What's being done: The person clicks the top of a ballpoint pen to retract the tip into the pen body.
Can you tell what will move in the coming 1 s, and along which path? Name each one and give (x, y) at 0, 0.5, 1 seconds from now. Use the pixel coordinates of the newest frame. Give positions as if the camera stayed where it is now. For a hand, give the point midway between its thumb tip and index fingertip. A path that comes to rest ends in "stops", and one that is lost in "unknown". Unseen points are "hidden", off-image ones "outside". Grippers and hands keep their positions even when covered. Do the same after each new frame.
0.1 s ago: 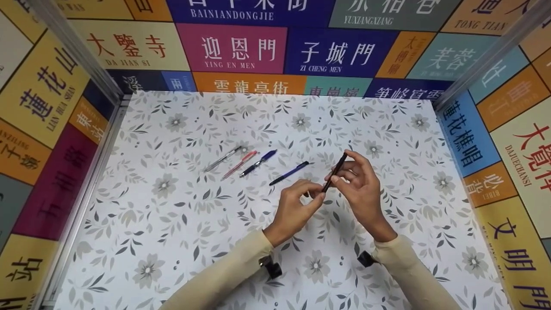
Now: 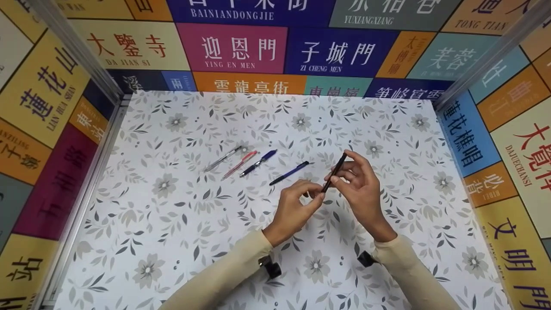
black ballpoint pen: (335, 172) (319, 172) (295, 168)
left hand: (330, 189) (315, 185) (291, 179)

